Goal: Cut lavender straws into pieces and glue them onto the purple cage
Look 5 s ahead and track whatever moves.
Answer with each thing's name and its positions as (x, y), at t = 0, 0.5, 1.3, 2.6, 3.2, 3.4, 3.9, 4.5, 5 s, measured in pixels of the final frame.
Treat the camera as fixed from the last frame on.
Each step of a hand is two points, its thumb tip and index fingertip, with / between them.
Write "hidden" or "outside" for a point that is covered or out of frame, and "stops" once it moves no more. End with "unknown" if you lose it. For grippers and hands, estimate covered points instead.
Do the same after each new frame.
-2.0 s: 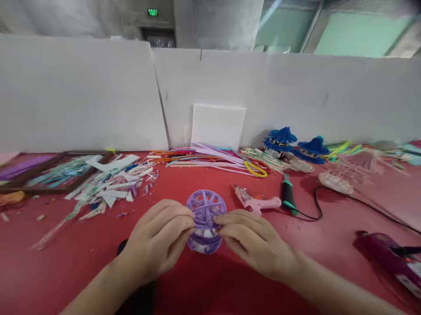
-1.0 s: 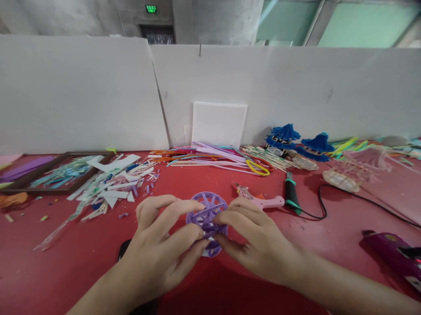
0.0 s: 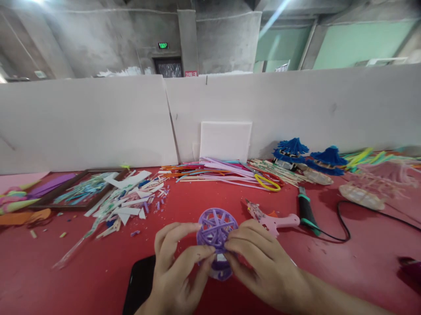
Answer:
lavender straw piece: hidden (198, 256) hidden hidden (206, 257) (206, 257) (207, 258) (206, 265) (207, 263)
left hand: (200, 248)/(211, 254) (202, 252)/(216, 260) (204, 245)/(215, 250) (203, 244)/(208, 241) (175, 224)/(175, 227) (162, 215)/(162, 218) (190, 223)/(189, 218) (199, 227)/(198, 221) (200, 226)/(195, 225)

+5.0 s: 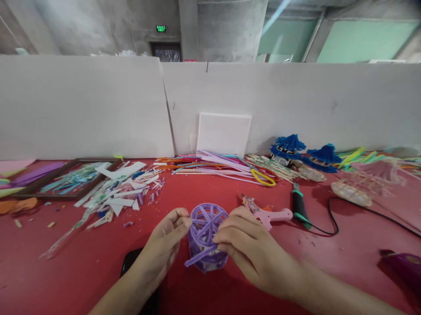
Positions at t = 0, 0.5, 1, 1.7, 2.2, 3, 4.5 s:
purple cage: (208, 236) (208, 235) (206, 236) (206, 236) (208, 233) (206, 236) (201, 223)
lavender straw piece: (201, 255) (203, 254) (201, 258) (201, 257) (203, 247) (201, 260) (219, 223)
left hand: (194, 219)/(189, 218) (193, 216)/(190, 212) (186, 208)/(190, 208) (183, 217)/(192, 212) (200, 245)/(210, 240) (213, 278)/(203, 241) (196, 210)/(200, 211)
right hand: (222, 242)/(214, 249) (223, 238)/(218, 250) (222, 243)/(216, 251) (222, 241)/(212, 248) (222, 241)/(212, 243) (223, 246)/(213, 241) (226, 237)/(221, 213)

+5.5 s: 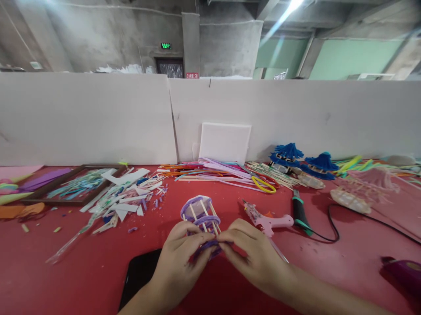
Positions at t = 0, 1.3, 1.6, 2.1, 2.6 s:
lavender straw piece: (210, 244) (212, 249) (217, 239) (225, 232) (229, 229)
left hand: (210, 242)/(214, 237) (213, 245)/(220, 245) (209, 241)/(214, 242) stops
right hand: (224, 242)/(216, 243) (231, 242)/(225, 255) (227, 237)/(228, 227) (227, 238)/(221, 237) (223, 237)/(219, 238)

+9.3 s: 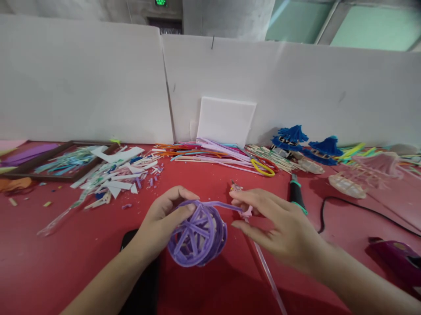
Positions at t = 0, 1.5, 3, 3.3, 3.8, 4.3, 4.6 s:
purple cage: (197, 234) (191, 229) (211, 207) (208, 212) (210, 225) stops
lavender straw piece: (222, 205) (212, 225) (217, 214) (213, 221) (215, 215) (218, 215) (220, 215)
left hand: (199, 204)/(195, 202) (198, 197)/(197, 198) (205, 219)/(210, 204) (206, 223)/(213, 214) (206, 219)/(212, 212) (205, 218)/(216, 215) (204, 219)/(217, 215)
right hand: (238, 217)/(229, 195) (217, 234)/(211, 237) (231, 218)/(226, 224) (225, 226)/(219, 233) (226, 221)/(221, 223) (225, 219)/(222, 218) (232, 209)/(225, 208)

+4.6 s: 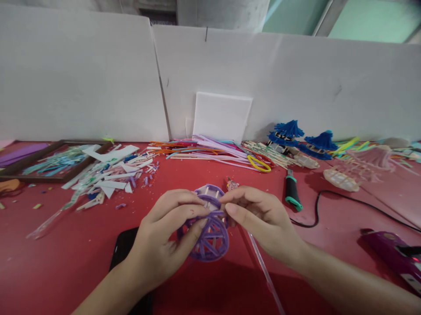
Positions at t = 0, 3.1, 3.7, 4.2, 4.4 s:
pink hot glue gun: (234, 187) (263, 217) (268, 210) (273, 204) (251, 191)
left hand: (198, 218)/(211, 213) (193, 220)/(204, 216) stops
right hand: (226, 207)/(219, 206) (254, 226)/(247, 226) unknown

